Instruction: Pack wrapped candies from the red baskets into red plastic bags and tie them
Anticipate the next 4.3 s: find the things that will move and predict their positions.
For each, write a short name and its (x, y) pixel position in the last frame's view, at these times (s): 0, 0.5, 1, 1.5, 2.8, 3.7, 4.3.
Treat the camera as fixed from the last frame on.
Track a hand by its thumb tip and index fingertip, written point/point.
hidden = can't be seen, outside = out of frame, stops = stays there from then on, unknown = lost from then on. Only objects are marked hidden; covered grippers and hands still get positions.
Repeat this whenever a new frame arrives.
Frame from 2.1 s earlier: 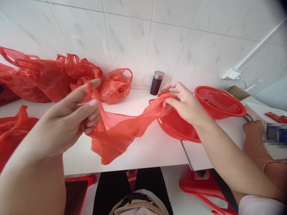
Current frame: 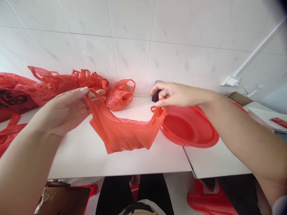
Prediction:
small red plastic bag of candies: (127, 133) (121, 141) (122, 135) (120, 139) (128, 141) (129, 136) (126, 134)
left hand: (88, 89)/(94, 95) (139, 119)/(140, 114) (122, 106)/(126, 114) (125, 119)/(127, 123) (120, 128)/(121, 130) (121, 125)/(120, 127) (109, 126)/(111, 132)
right hand: (160, 96)/(160, 89) (119, 100)/(116, 93) (134, 115)/(131, 112) (125, 128)/(124, 124) (133, 134)/(134, 130) (135, 129)/(135, 128) (141, 123)/(143, 127)

